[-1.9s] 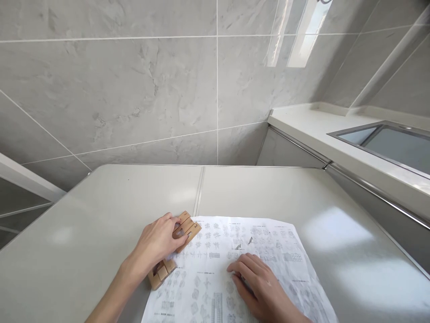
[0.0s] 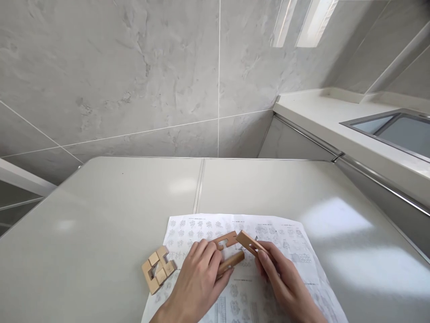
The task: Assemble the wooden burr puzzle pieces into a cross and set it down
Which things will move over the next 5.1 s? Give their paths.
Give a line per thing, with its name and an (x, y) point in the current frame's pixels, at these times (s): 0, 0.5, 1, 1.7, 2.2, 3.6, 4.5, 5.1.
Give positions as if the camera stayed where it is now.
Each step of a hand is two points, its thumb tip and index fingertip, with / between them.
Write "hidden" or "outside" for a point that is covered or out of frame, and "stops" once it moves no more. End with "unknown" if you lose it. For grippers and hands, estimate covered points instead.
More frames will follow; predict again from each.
flat notched wooden slat: (230, 263) (240, 262) (238, 262) (237, 263) (236, 263) (233, 264) (222, 249) (221, 243)
flat notched wooden slat: (251, 245) (252, 247) (248, 249) (247, 251) (243, 251) (232, 258) (225, 246) (221, 236)
flat slotted wooden slat marked 3: (224, 240) (224, 240) (224, 240) (224, 240) (224, 240) (224, 240) (245, 261) (243, 265)
left hand: (229, 266)/(225, 269) (239, 264)/(240, 285) (238, 262)/(232, 283) (238, 263)/(231, 284) (238, 263)/(230, 285) (239, 265)/(238, 283) (222, 248)/(232, 262) (220, 245)/(233, 245)
right hand: (259, 252)/(251, 257) (258, 260)/(245, 241) (256, 267)/(243, 240) (256, 269)/(244, 239) (254, 271)/(243, 240) (249, 279)/(232, 251) (243, 272)/(244, 243) (243, 269)/(244, 267)

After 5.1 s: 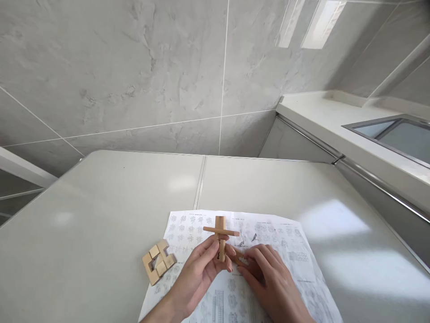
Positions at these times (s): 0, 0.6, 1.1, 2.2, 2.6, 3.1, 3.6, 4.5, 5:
flat notched wooden slat: (221, 238) (224, 240) (233, 253) (236, 266) (239, 274) (244, 274) (244, 260) (298, 220) (298, 220)
flat notched wooden slat: (221, 231) (224, 234) (228, 245) (241, 268) (245, 279) (249, 285) (247, 257) (300, 219) (300, 219)
flat slotted wooden slat marked 3: (242, 260) (256, 238) (251, 253) (239, 267) (235, 272) (237, 276) (241, 254) (299, 219) (299, 219)
left hand: (221, 239)/(233, 240) (226, 244)/(235, 247) (236, 258)/(247, 268) (248, 301)/(237, 308) (251, 312)/outside (246, 305)/outside (233, 275)/(241, 300) (247, 285)/(238, 286) (241, 260)/(234, 280)
right hand: (242, 265)/(242, 263) (268, 242)/(257, 247) (262, 250)/(256, 262) (254, 263)/(248, 278) (247, 272)/(248, 289) (250, 282)/(256, 300) (251, 270)/(247, 290) (281, 230)/(287, 246) (239, 272)/(241, 284)

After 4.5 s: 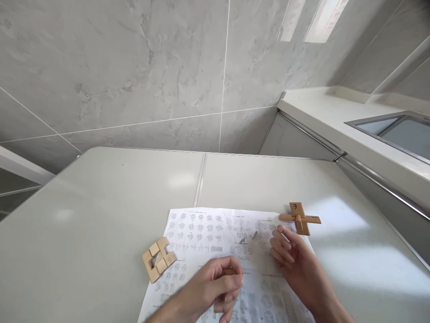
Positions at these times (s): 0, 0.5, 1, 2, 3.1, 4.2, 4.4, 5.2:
pale notched wooden block marked 1: (158, 257) (158, 257) (158, 257) (158, 257) (158, 253) (219, 256) (221, 252) (230, 267)
pale notched wooden block: (167, 251) (167, 251) (167, 251) (167, 251) (166, 246) (234, 262) (240, 248) (230, 258)
pale notched wooden block marked 2: (150, 266) (150, 266) (150, 266) (150, 266) (151, 263) (228, 267) (228, 267) hidden
left hand: (248, 283)/(238, 284) (242, 258)/(235, 278) (243, 257)/(234, 275) (248, 265)/(241, 284) (167, 257)/(156, 235) (230, 287)/(221, 239) (232, 273)/(222, 233) (245, 298)/(234, 250)
right hand: (282, 227)/(287, 243) (239, 269)/(241, 282) (240, 267)/(242, 278) (240, 268)/(241, 278) (242, 264)/(243, 277) (230, 276)/(237, 276) (239, 264)/(238, 258) (242, 264)/(238, 258)

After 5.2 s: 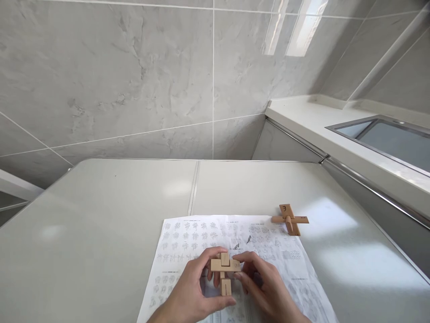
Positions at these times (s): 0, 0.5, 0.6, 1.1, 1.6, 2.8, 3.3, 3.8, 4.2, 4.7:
pale notched wooden block marked 1: (225, 275) (226, 276) (226, 276) (226, 278) (226, 278) (223, 277) (231, 295) (227, 281) (227, 286) (241, 240)
pale notched wooden block: (225, 265) (226, 265) (226, 266) (226, 268) (226, 267) (224, 266) (232, 284) (227, 273) (226, 279) (242, 241)
pale notched wooden block marked 2: hidden hidden hidden hidden hidden (237, 281) (235, 293) (230, 279) (232, 289) (242, 239)
left hand: (240, 305)/(229, 256) (240, 309)/(230, 259) (240, 310)/(230, 259) (240, 312)/(230, 262) (241, 310)/(230, 261) (236, 305)/(229, 256) outside/(241, 274) (243, 317)/(232, 261) (237, 316)/(235, 262) (222, 262)/(219, 237)
right hand: (237, 271)/(233, 265) (240, 269)/(235, 265) (240, 270)/(234, 265) (241, 270)/(235, 267) (241, 270)/(235, 266) (242, 293)/(239, 266) (241, 307)/(236, 274) (241, 277)/(234, 278) (239, 273)/(245, 298) (251, 244)/(247, 265)

